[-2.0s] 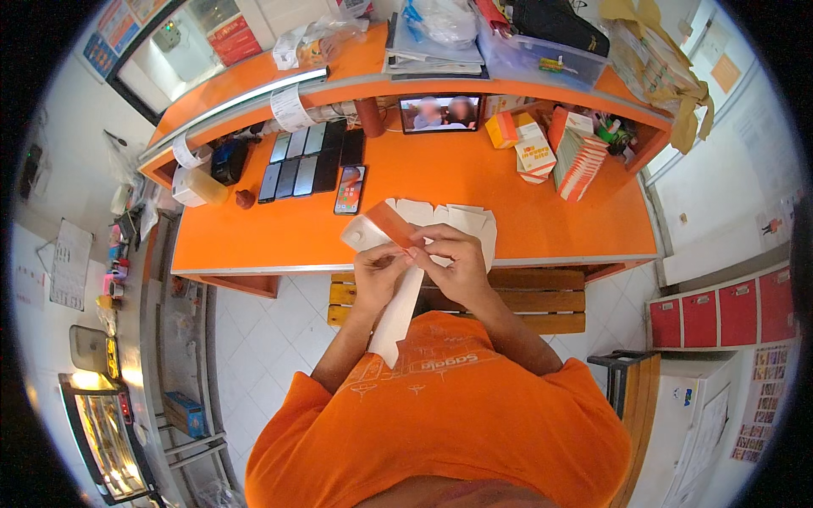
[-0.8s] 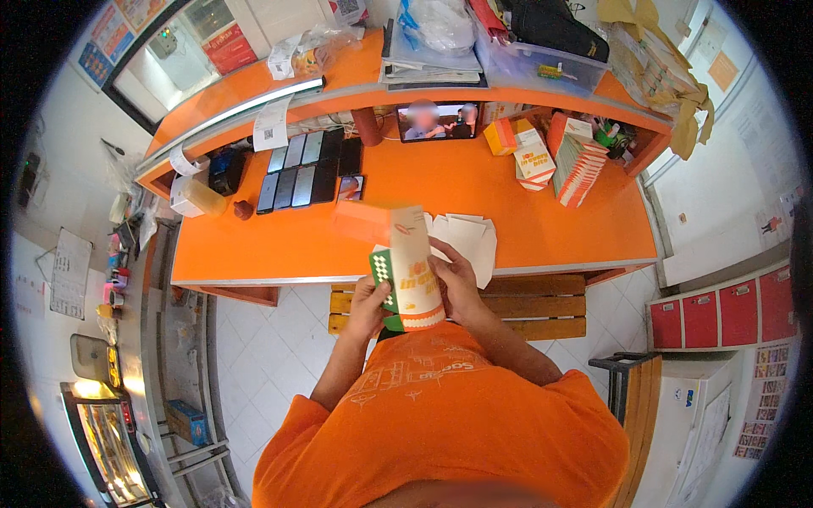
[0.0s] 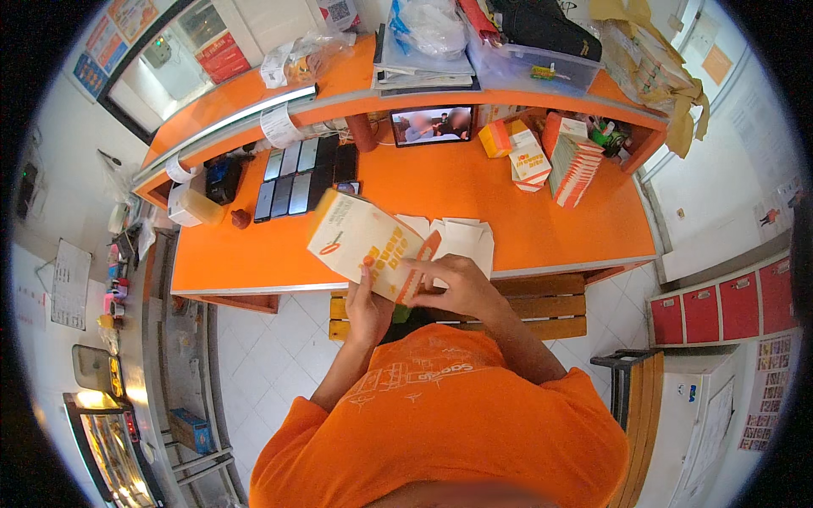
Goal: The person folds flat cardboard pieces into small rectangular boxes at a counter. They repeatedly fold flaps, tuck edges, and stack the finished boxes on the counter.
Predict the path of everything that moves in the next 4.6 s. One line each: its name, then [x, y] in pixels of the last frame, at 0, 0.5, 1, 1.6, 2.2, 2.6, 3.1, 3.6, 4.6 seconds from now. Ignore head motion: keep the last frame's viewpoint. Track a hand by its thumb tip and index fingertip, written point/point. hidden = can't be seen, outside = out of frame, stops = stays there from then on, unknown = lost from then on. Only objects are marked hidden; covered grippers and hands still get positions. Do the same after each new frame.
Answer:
printed cardboard food box: [371, 248] [380, 259] [372, 261] [398, 258] [406, 271] [406, 274] [409, 287] [424, 297] [411, 296]
left hand: [361, 264]/[370, 248] [400, 277]/[398, 258] [412, 278]/[414, 266] [349, 256]/[369, 244] [399, 267]/[400, 264] [403, 273]/[404, 265] [431, 283]/[438, 279] [412, 282]/[394, 257] [392, 277]/[395, 272]
right hand: [411, 301]/[402, 265] [436, 277]/[433, 250] [427, 280]/[427, 268] [432, 266]/[434, 256] [420, 262]/[423, 256] [417, 265]/[419, 257] [420, 276]/[415, 263] [437, 282]/[457, 265] [440, 270]/[435, 251]

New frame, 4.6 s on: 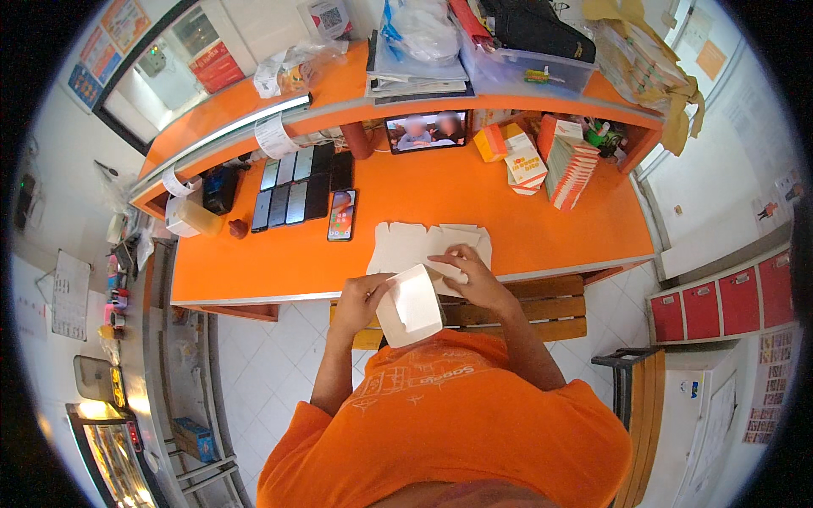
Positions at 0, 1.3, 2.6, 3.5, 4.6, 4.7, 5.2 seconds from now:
printed cardboard food box: [409, 305] [521, 206] stops
printed cardboard food box: [432, 245] [431, 254] [380, 241] [338, 242] [359, 285] [359, 287] [358, 297]
left hand: [389, 285]/[392, 280] [420, 301]/[423, 284] [419, 272]/[426, 267] [379, 272]/[370, 259] [395, 284]/[394, 267] [393, 296]/[393, 280] [389, 300]/[389, 282]
right hand: [438, 277]/[432, 259] [458, 279]/[463, 283] [434, 291]/[431, 283] [418, 272]/[413, 268] [415, 282]/[416, 274] [415, 284]/[420, 273] [421, 267]/[421, 263]

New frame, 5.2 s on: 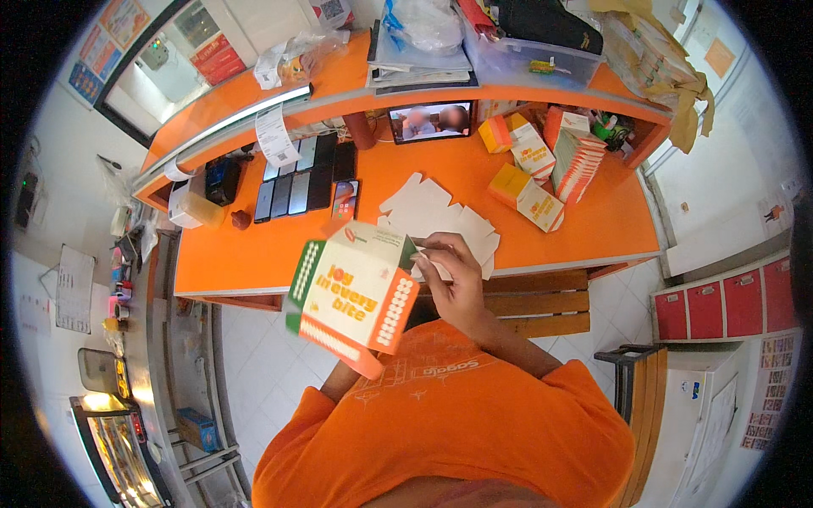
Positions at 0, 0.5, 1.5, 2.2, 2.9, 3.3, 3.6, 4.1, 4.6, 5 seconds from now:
printed cardboard food box: [356, 290] [358, 283] [353, 250] [369, 256] [367, 266] [349, 269] [352, 270] [372, 267] [365, 246] [376, 250]
left hand: [389, 293]/[389, 274] [384, 286]/[387, 268] [390, 280]/[389, 261] [377, 263]/[375, 252] [392, 267]/[399, 261] [401, 282]/[390, 259] [405, 284]/[398, 267] [335, 251]/[355, 240] [371, 260]/[369, 251] [394, 268]/[398, 258]
right hand: [421, 260]/[421, 255] [414, 271]/[415, 263] [407, 271]/[397, 251] [421, 266]/[425, 234] [410, 279]/[415, 270] [408, 279]/[407, 278] [405, 281]/[402, 278] [414, 279]/[404, 255] [406, 280]/[406, 272] [408, 265]/[410, 262]

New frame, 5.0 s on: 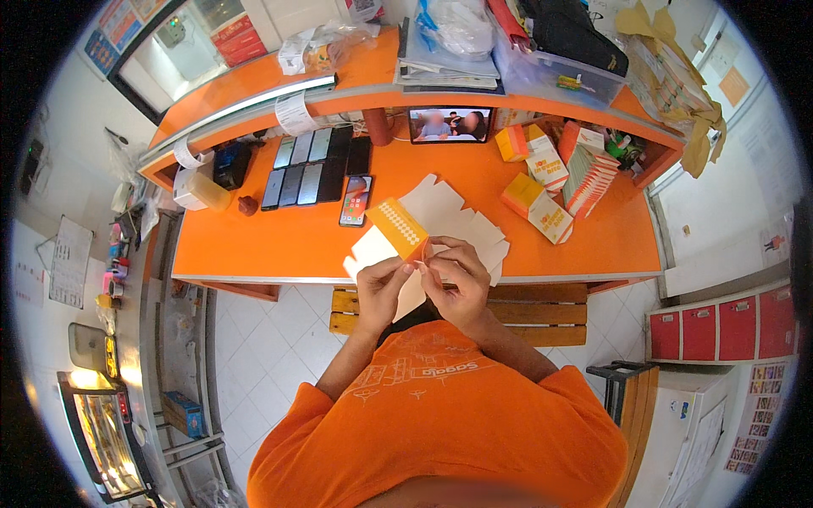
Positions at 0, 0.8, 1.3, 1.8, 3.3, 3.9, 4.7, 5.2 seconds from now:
printed cardboard food box: [394, 248] [399, 249] [393, 249] [390, 266] [403, 242] [405, 263] [407, 264] [411, 267]
left hand: [410, 267]/[415, 258] [417, 268]/[418, 260] [418, 272]/[420, 265] [410, 277]/[412, 269] [412, 267]/[419, 265] [427, 283]/[429, 254] [425, 267]/[428, 264] [430, 273]/[430, 258]
right hand: [426, 266]/[430, 263] [429, 268]/[438, 270] [431, 268]/[441, 270] [424, 282]/[432, 280] [420, 299]/[436, 228] [424, 269]/[431, 248] [435, 260]/[432, 258] [440, 255]/[440, 255]

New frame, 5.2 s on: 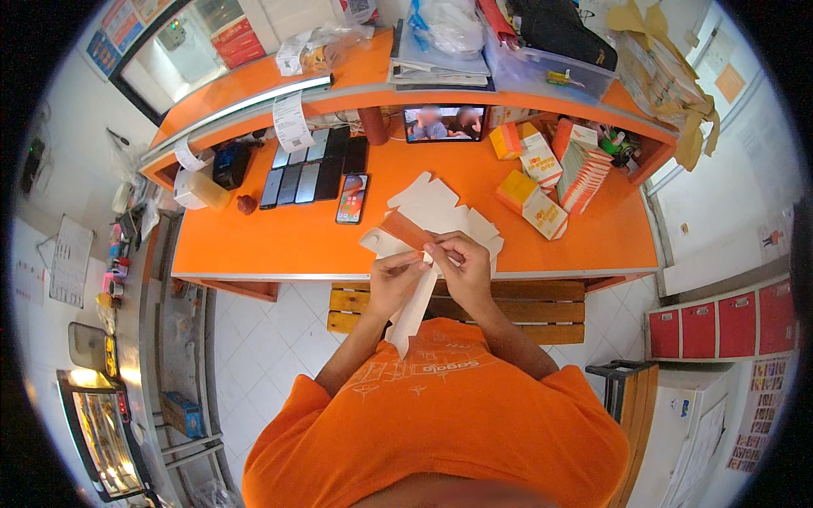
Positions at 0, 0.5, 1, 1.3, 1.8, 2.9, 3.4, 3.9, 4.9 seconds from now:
printed cardboard food box: [404, 260] [409, 256] [408, 255] [406, 247] [403, 252] [406, 251] [403, 252] [403, 284] [406, 259]
left hand: [423, 266]/[423, 251] [428, 264]/[427, 252] [428, 260]/[428, 252] [422, 255]/[423, 254] [419, 258]/[421, 248] [425, 269]/[429, 254] [419, 260]/[422, 251] [412, 268]/[424, 273] [374, 296]/[389, 282]
right hand: [431, 248]/[432, 248] [439, 250]/[440, 246] [432, 253]/[433, 250] [432, 255]/[434, 250] [429, 252]/[432, 251] [431, 260]/[440, 257] [427, 261]/[428, 252] [425, 283]/[424, 242] [405, 275]/[400, 259]

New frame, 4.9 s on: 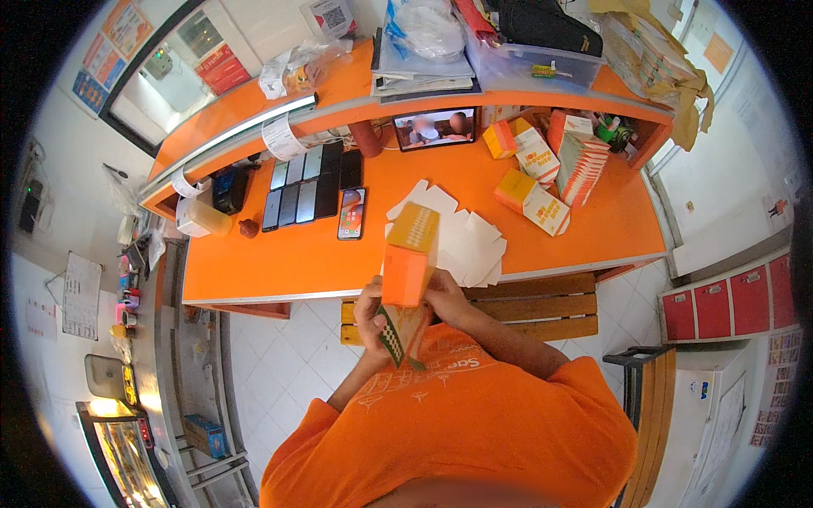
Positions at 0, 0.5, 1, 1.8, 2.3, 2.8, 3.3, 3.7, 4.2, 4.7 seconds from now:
printed cardboard food box: [408, 273] [410, 255] [380, 252] [394, 280] [383, 288] [367, 275] [369, 282] [387, 273] [402, 244] [406, 280]
left hand: [377, 315]/[392, 299] [407, 287]/[411, 275] [374, 276]/[366, 251] [396, 289]/[398, 275] [413, 285]/[418, 278] [416, 300]/[417, 284] [414, 298]/[412, 286] [374, 273]/[376, 266] [377, 274]/[388, 262] [411, 271]/[411, 261]
right hand: [409, 288]/[403, 272] [419, 264]/[428, 246] [427, 292]/[423, 261] [442, 284]/[451, 270] [434, 285]/[432, 278] [430, 292]/[433, 283] [427, 304]/[428, 295] [420, 290]/[428, 268] [420, 287]/[418, 276] [421, 260]/[425, 259]

